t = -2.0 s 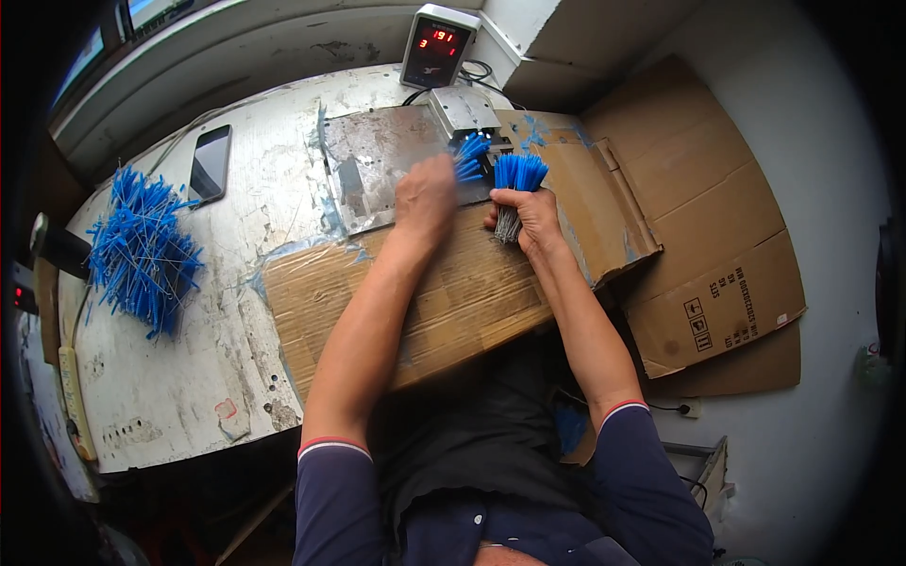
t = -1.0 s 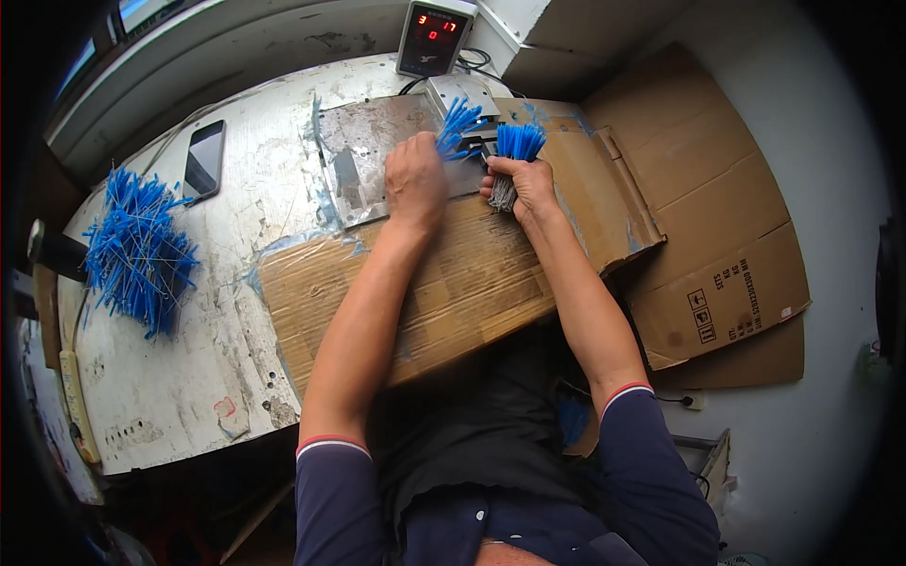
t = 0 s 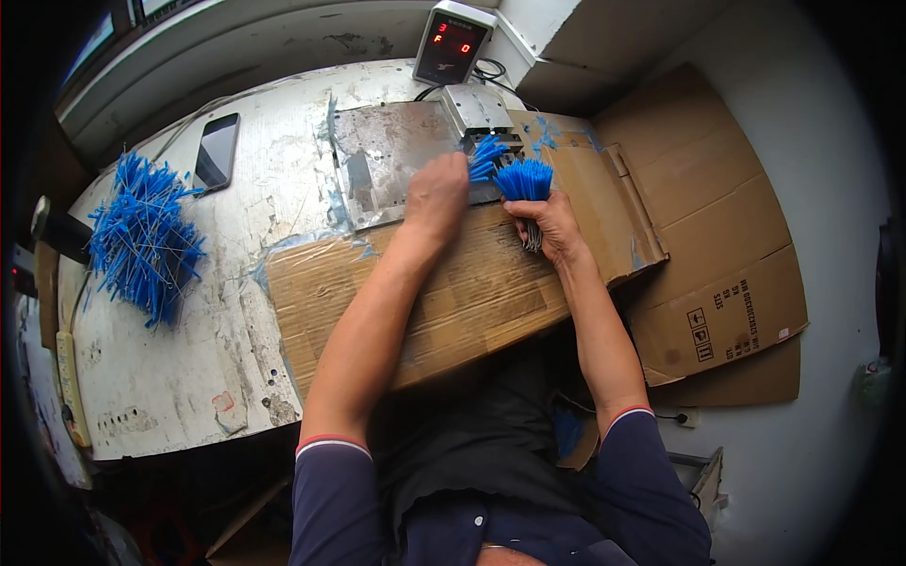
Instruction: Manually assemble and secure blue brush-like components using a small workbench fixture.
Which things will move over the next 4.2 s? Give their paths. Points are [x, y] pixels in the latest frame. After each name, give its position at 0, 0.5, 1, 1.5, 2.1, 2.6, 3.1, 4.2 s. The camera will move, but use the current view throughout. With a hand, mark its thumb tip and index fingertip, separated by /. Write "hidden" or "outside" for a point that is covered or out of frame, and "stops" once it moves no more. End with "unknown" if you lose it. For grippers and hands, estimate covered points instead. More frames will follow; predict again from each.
small bunch of blue-tipped wire brushes: [480, 161] [458, 139] [460, 142] [475, 154] [458, 140] [468, 145] [475, 156] [485, 139]
thick bundle of blue-tipped wire brushes: [527, 197] [527, 187] [524, 180] [527, 186] [517, 179] [521, 177] [525, 185] [513, 190]
left hand: [452, 173]/[456, 169] [439, 159]/[440, 152] [440, 157]/[442, 147] [450, 170]/[452, 163] [438, 164]/[439, 160] [443, 164]/[446, 153] [448, 172]/[451, 166] [471, 157]/[469, 147]
right hand: [508, 201]/[513, 197] [502, 185]/[510, 184] [500, 178]/[508, 178] [508, 186]/[513, 183] [500, 185]/[507, 182] [497, 179]/[504, 177] [508, 182]/[509, 179] [497, 191]/[495, 189]

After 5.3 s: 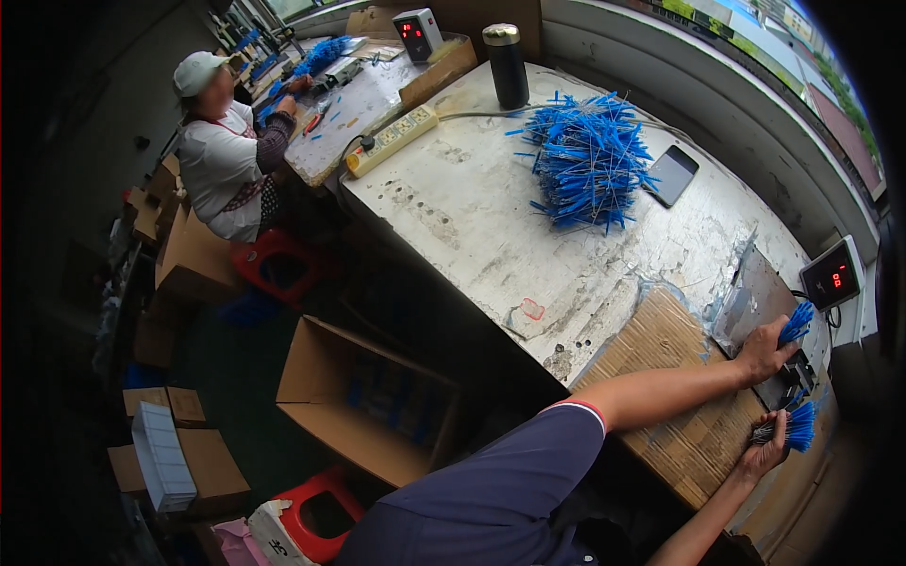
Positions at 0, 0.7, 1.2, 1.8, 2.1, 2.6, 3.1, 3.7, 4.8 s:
small bunch of blue-tipped wire brushes: [794, 327] [782, 323] [759, 297] [769, 309] [782, 339] [776, 377] [781, 374] [785, 342] [781, 334]
thick bundle of blue-tipped wire brushes: [787, 429] [786, 422] [781, 410] [786, 413] [788, 413] [785, 422] [785, 424] [784, 431] [788, 416]
left hand: [792, 339]/[787, 324] [790, 331]/[784, 322] [774, 300]/[769, 312] [782, 315]/[776, 323] [780, 335]/[786, 329] [766, 368]/[772, 364] [770, 363]/[774, 362] [786, 354]/[786, 345] [786, 338]/[780, 337]
right hand: [782, 413]/[783, 410] [779, 408]/[781, 405] [770, 395]/[773, 399] [776, 401]/[779, 405] [778, 401]/[780, 404] [779, 409]/[780, 409] [780, 412]/[779, 412] [780, 410]/[779, 410] [779, 404]/[781, 408]

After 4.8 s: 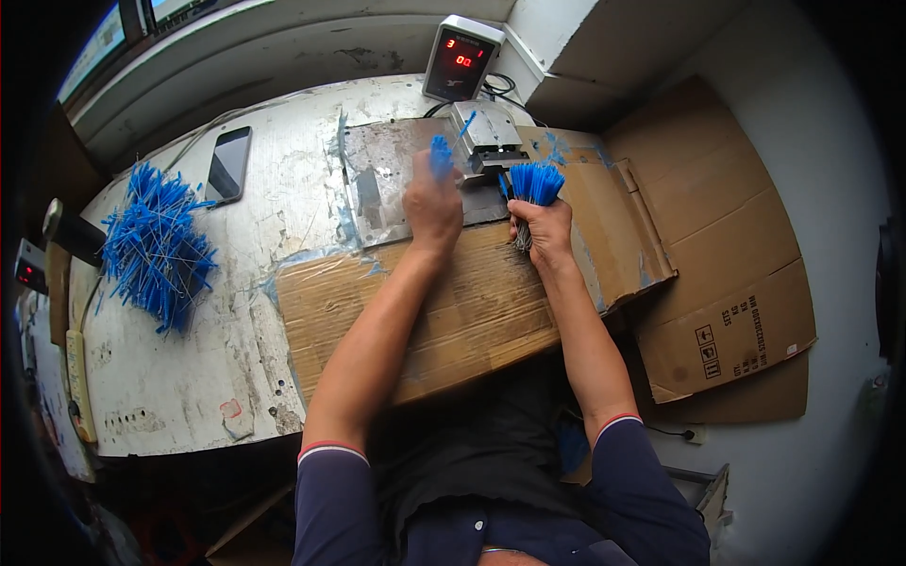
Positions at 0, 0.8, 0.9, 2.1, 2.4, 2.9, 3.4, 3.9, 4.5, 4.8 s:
small bunch of blue-tipped wire brushes: [440, 161] [480, 179] [481, 180] [437, 151] [469, 165] [437, 155] [477, 173] [486, 184] [476, 166] [444, 153]
thick bundle of blue-tipped wire brushes: [532, 198] [540, 205] [541, 205] [544, 209] [517, 205] [535, 200] [535, 200] [541, 209] [531, 214] [540, 217]
left hand: [448, 158]/[443, 163] [457, 192]/[462, 179] [459, 193]/[464, 180] [445, 159]/[438, 152] [474, 171]/[466, 168] [441, 164]/[436, 154] [456, 181]/[460, 168] [463, 192]/[468, 183] [467, 177]/[465, 172] [462, 161]/[456, 161]
right hand: [510, 202]/[518, 201] [517, 201]/[524, 200] [517, 202]/[524, 200] [514, 204]/[520, 203] [494, 210]/[501, 202] [510, 202]/[520, 201] [514, 199]/[520, 198] [516, 208]/[524, 205] stops

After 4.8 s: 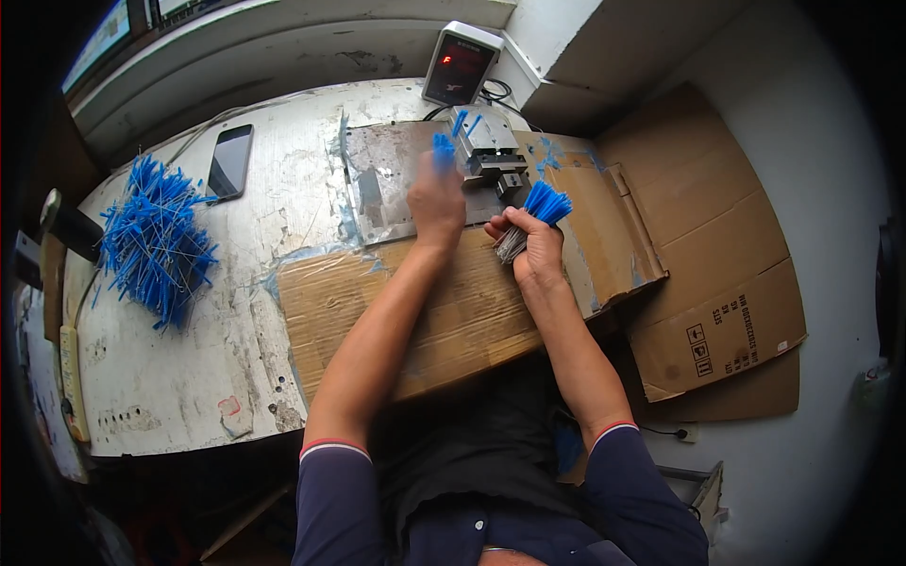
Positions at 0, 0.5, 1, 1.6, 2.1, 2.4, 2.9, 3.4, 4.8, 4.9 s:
small bunch of blue-tipped wire brushes: [443, 156] [471, 166] [441, 155] [476, 172] [485, 186] [466, 166] [466, 164] [479, 175] [471, 163] [473, 164]
thick bundle of blue-tipped wire brushes: [535, 218] [519, 214] [529, 204] [536, 206] [534, 210] [530, 208] [526, 196] [531, 203] [516, 208] [517, 207]
left hand: [460, 164]/[455, 163] [478, 173]/[475, 174] [445, 162]/[441, 162] [455, 184]/[459, 179] [460, 194]/[464, 189] [451, 187]/[452, 178] [447, 184]/[449, 170] [455, 191]/[458, 179] [476, 172]/[471, 170] [477, 175]/[472, 171]

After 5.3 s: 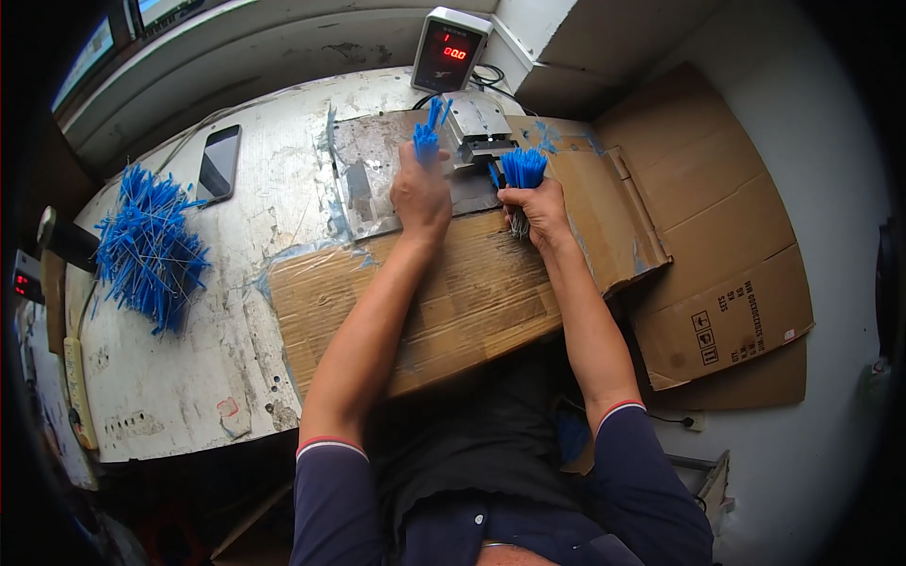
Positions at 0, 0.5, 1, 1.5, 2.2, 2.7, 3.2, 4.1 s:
small bunch of blue-tipped wire brushes: [426, 141] [464, 157] [474, 175] [432, 158] [420, 151] [467, 162] [459, 146] [429, 139]
thick bundle of blue-tipped wire brushes: [522, 185] [524, 184] [546, 190] [532, 185] [519, 186] [519, 186] [545, 181] [531, 184]
left hand: [432, 147]/[427, 151] [446, 171]/[448, 167] [450, 186]/[455, 176] [440, 173]/[435, 169] [446, 156]/[445, 158] [488, 168]/[485, 162] [475, 155]/[470, 144] [440, 143]/[435, 143]
right hand: [500, 192]/[508, 188] [502, 186]/[507, 183] [525, 182]/[524, 181] [515, 180]/[518, 179] [499, 187]/[502, 187] [494, 192]/[496, 191] [525, 172]/[518, 173] [510, 182]/[508, 179]

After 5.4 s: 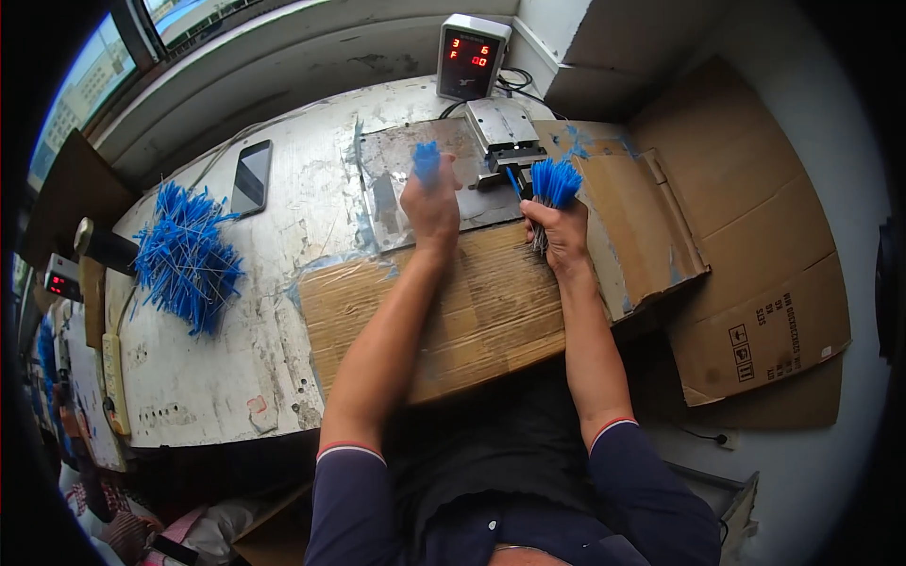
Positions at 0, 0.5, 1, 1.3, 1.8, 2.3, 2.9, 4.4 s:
small bunch of blue-tipped wire brushes: [428, 166] [439, 168] [491, 187] [494, 191] [491, 184] [483, 169] [497, 184] [499, 181]
left hand: [443, 157]/[450, 160] [453, 164]/[453, 163] [470, 199]/[476, 183] [471, 202]/[476, 187] [470, 192]/[474, 182] [465, 182]/[467, 170] [472, 193]/[479, 180] [473, 194]/[479, 182]

